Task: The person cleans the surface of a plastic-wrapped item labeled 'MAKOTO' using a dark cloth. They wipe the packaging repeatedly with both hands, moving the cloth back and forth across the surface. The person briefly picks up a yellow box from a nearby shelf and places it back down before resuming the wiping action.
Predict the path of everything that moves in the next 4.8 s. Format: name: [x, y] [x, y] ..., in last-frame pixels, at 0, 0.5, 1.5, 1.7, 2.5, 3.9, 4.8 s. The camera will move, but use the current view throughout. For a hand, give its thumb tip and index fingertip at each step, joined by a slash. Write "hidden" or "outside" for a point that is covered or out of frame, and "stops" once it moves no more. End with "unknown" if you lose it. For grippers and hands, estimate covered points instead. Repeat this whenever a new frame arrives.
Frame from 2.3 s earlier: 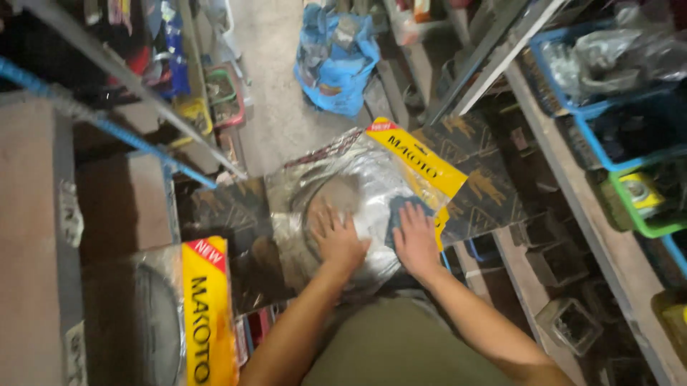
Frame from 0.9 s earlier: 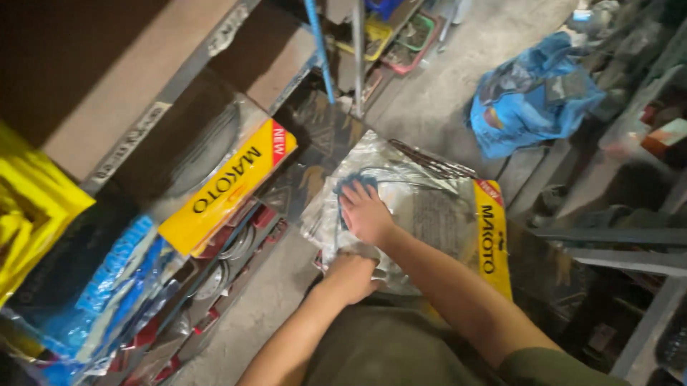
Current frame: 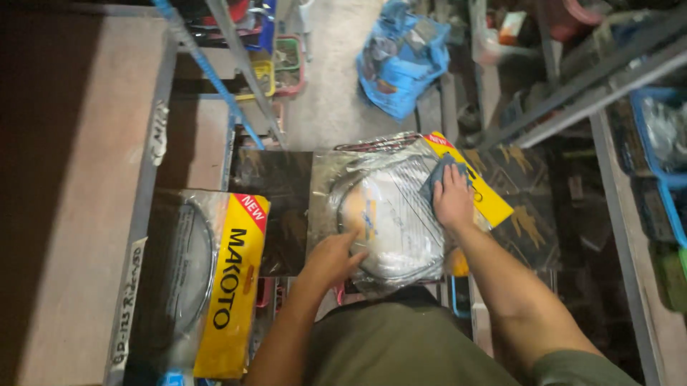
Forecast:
dark blue cloth: [443, 175] [368, 236] [417, 155] [394, 159] [429, 159] [477, 198] [428, 167]
MAKOTO cable packet with handwriting: [403, 212] [404, 204] [402, 189] [405, 186] [397, 193] [400, 191] [410, 193]
left hand: [362, 257]/[355, 233] [376, 245]/[366, 221] [396, 234]/[370, 213] [396, 231]/[372, 210] [388, 235]/[368, 228] [411, 231]/[383, 199] [415, 231]/[376, 197]
right hand: [437, 185]/[446, 168] [356, 271]/[354, 253] [415, 175]/[412, 155] [397, 181]/[390, 159] [419, 170]/[423, 154] [478, 209]/[475, 196] [423, 190]/[413, 172]

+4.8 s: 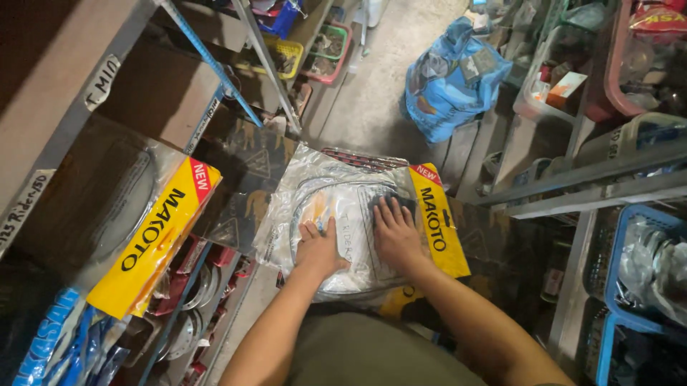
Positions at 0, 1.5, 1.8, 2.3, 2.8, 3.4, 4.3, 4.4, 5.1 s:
dark blue cloth: [391, 209] [365, 247] [398, 222] [340, 195] [409, 184] [306, 245] [294, 203] [292, 203] [395, 231]
MAKOTO cable packet with handwriting: [362, 227] [364, 221] [365, 224] [366, 217] [359, 220] [364, 221] [361, 225] [361, 225] [357, 210]
left hand: [348, 266]/[328, 217] [334, 235]/[339, 211] [332, 245]/[336, 216] [330, 257]/[328, 229] [326, 244]/[326, 215] [306, 221]/[309, 199] [304, 282]/[300, 273] [302, 284]/[300, 274] [349, 258]/[340, 212]
right hand: [377, 230]/[374, 208] [348, 267]/[354, 242] [380, 232]/[387, 210] [328, 217]/[321, 196] [395, 189]/[408, 174] [288, 272]/[284, 257] [278, 236]/[275, 215] [282, 230]/[274, 216] [378, 243]/[383, 223]

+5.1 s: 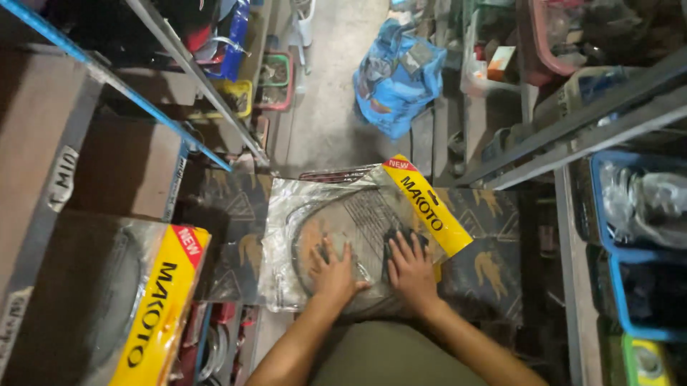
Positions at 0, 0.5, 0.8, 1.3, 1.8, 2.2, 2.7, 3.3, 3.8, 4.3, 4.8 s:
dark blue cloth: [404, 247] [388, 210] [357, 207] [311, 257] [382, 295] [421, 265] [425, 198] [347, 199] [303, 243] [314, 300] [388, 271]
MAKOTO cable packet with handwriting: [362, 236] [370, 245] [359, 247] [364, 251] [369, 251] [363, 240] [362, 236] [362, 238] [374, 240] [370, 247] [374, 238]
left hand: [369, 287]/[346, 243] [374, 295]/[351, 252] [350, 288]/[331, 259] [294, 276]/[291, 258] [347, 292]/[329, 251] [364, 294]/[350, 246] [377, 292]/[367, 248] [361, 291]/[329, 263] [294, 273]/[278, 251] [329, 263]/[320, 236] [341, 273]/[329, 241]
right hand: [391, 262]/[390, 241] [380, 227]/[378, 207] [349, 223]/[345, 207] [304, 285]/[292, 268] [366, 321]/[368, 297] [404, 276]/[413, 258] [421, 206]/[422, 193] [334, 221]/[328, 201] [295, 274]/[283, 254] [298, 320]/[301, 315] [375, 297]/[372, 275]

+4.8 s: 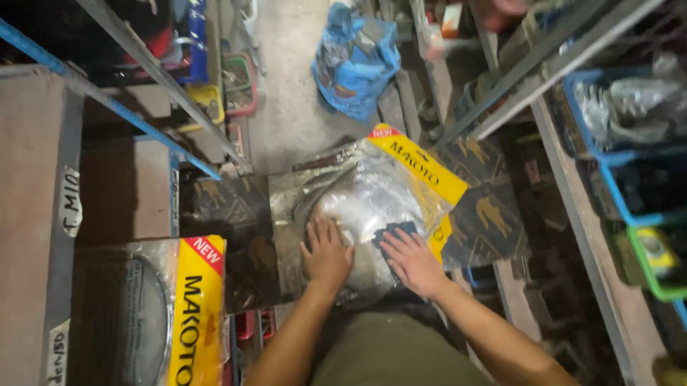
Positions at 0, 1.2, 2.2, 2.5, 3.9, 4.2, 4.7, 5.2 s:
dark blue cloth: [395, 236] [370, 163] [327, 228] hidden [327, 167] [308, 231] [413, 183] [422, 234]
MAKOTO cable packet with handwriting: [374, 209] [368, 207] [375, 212] [372, 207] [364, 191] [374, 186] [372, 204] [383, 209]
left hand: [352, 251]/[332, 224] [386, 251]/[355, 219] [328, 240]/[312, 218] [362, 239]/[347, 213] [325, 247]/[292, 260] [313, 228]/[281, 231] [334, 223]/[308, 209] [329, 203]/[322, 201]
right hand: [390, 262]/[381, 244] [363, 185]/[357, 164] [321, 262]/[311, 244] [344, 306]/[345, 290] [321, 191]/[310, 177] [320, 263]/[316, 254] [399, 198]/[401, 176] [422, 248]/[414, 229]

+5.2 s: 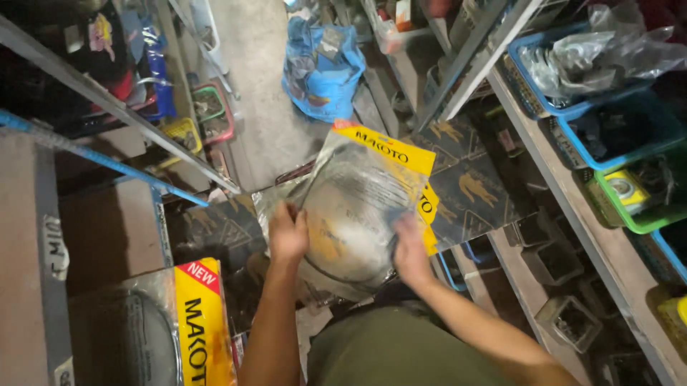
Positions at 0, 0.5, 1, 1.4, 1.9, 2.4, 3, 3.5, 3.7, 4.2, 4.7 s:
dark blue cloth: [399, 227] [378, 236] [378, 236] [378, 236] [378, 236] [378, 236] [378, 236] [378, 236] [378, 236] [333, 215] [348, 243]
MAKOTO cable packet with handwriting: [356, 209] [354, 169] [282, 266] [251, 284] [204, 361] [166, 370] [155, 372] [158, 362] [155, 362] [137, 370] [137, 370]
MAKOTO cable packet with yellow sticker: [370, 231] [370, 231] [370, 231] [370, 231] [370, 231] [370, 231] [370, 231] [370, 231] [370, 231] [277, 257] [306, 231]
left hand: [302, 213]/[296, 212] [311, 202]/[321, 204] [308, 306]/[255, 367] [322, 339]/[295, 330] outside/[281, 384] outside outside outside outside [302, 270]/[294, 268] [327, 258]/[298, 240]
right hand: [404, 241]/[393, 224] [399, 212]/[426, 163] [382, 167]/[369, 166] [278, 184]/[272, 196] [254, 261]/[230, 259] [199, 273]/[180, 268] [165, 277]/[158, 267] [177, 269]/[182, 260] [181, 266]/[188, 262] [326, 228]/[320, 219] [347, 256]/[347, 232]

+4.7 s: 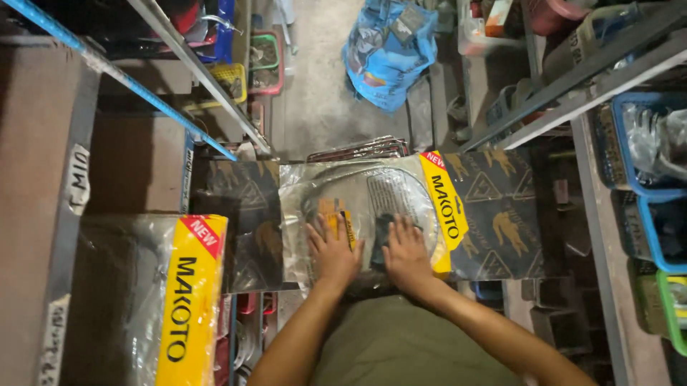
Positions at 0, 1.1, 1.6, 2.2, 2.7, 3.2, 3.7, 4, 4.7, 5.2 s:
dark blue cloth: [389, 236] [449, 219] [456, 162] [401, 165] [306, 187] [284, 194] [298, 256] [381, 211] [430, 262] [450, 200]
MAKOTO cable packet with yellow sticker: [370, 220] [382, 215] [398, 205] [378, 212] [383, 209] [370, 213] [375, 216] [383, 222] [394, 217] [382, 219]
left hand: [363, 244]/[340, 217] [431, 249]/[412, 203] [449, 240]/[427, 196] [332, 237]/[307, 221] [310, 240]/[304, 236] [306, 248]/[304, 240] [297, 238]/[297, 235] [315, 247]/[310, 236] [376, 261]/[352, 230] [369, 263]/[349, 230]
right hand: [385, 249]/[393, 226] [438, 219]/[447, 208] [434, 166]/[442, 154] [386, 193]/[382, 170] [311, 209]/[306, 193] [298, 214]/[288, 196] [309, 278]/[294, 261] [379, 225]/[377, 207] [411, 273]/[406, 256] [436, 197]/[445, 181]

